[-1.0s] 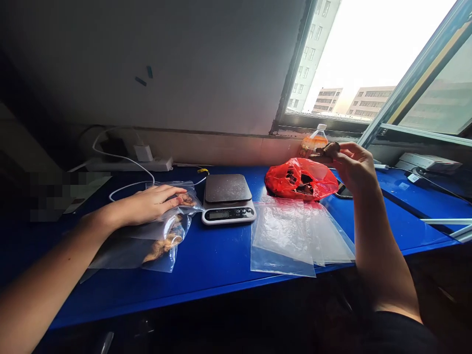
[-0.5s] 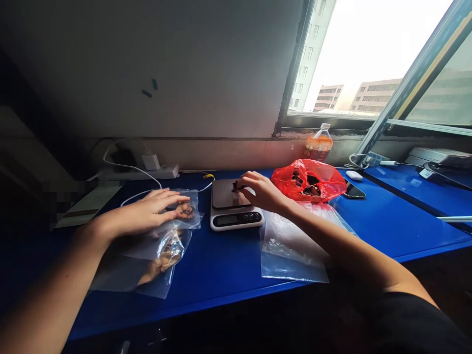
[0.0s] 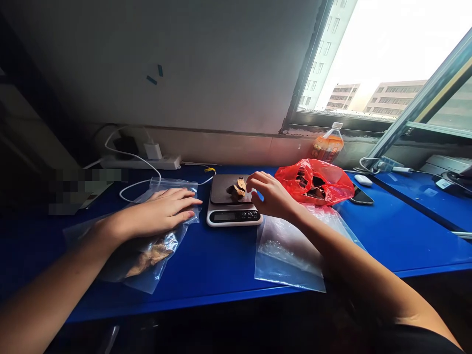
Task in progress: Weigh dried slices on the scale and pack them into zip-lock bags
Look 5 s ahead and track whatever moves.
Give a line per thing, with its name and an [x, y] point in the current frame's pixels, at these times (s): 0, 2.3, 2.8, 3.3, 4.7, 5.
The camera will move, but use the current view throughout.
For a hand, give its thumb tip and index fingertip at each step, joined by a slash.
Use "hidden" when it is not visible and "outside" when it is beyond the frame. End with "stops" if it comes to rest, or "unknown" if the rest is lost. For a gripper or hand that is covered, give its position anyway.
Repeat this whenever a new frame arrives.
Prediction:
red plastic bag of dried slices: [315, 183] [315, 183] [306, 183] stops

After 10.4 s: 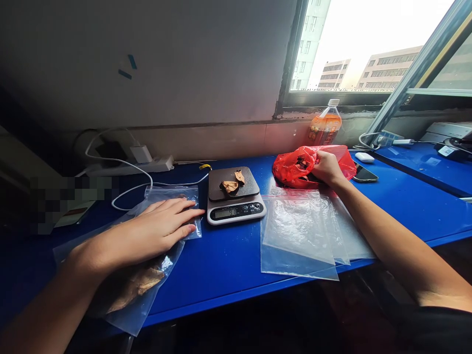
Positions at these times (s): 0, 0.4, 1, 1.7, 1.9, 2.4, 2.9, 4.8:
right hand: [307, 164]/[308, 167] [307, 164]/[307, 166] [304, 167]/[311, 170] [305, 166]/[309, 170] [306, 166]/[310, 170] [309, 166]/[310, 169] [304, 167]/[308, 171] [298, 163]/[295, 165]

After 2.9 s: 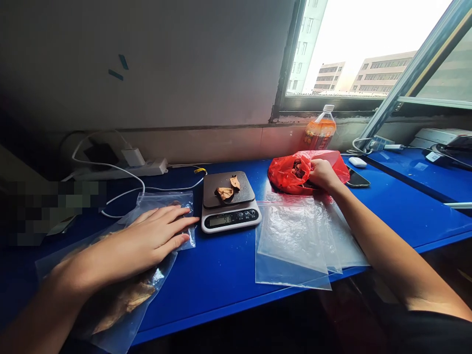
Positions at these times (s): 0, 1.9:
right hand: [300, 171]/[303, 175] [294, 167]/[291, 169]

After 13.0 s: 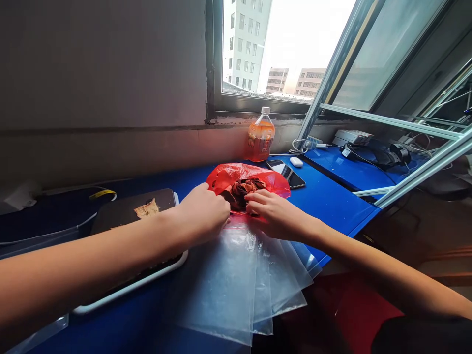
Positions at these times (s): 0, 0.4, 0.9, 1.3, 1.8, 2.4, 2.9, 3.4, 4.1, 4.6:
left hand: [224, 217]/[216, 222] [236, 209]/[234, 216] [231, 207]/[228, 211] [231, 213]/[230, 214] [224, 216]/[223, 218] [229, 204]/[234, 207] [226, 209]/[222, 214] [231, 205]/[229, 206] [219, 183]/[218, 182] [220, 184]/[225, 175]
right hand: [250, 215]/[251, 216] [261, 208]/[265, 214] [252, 203]/[254, 209] [256, 198]/[253, 200] [256, 194]/[255, 200] [256, 199]/[253, 198] [255, 196]/[252, 200] [250, 197]/[247, 196] [238, 201]/[230, 199] [222, 205]/[217, 203]

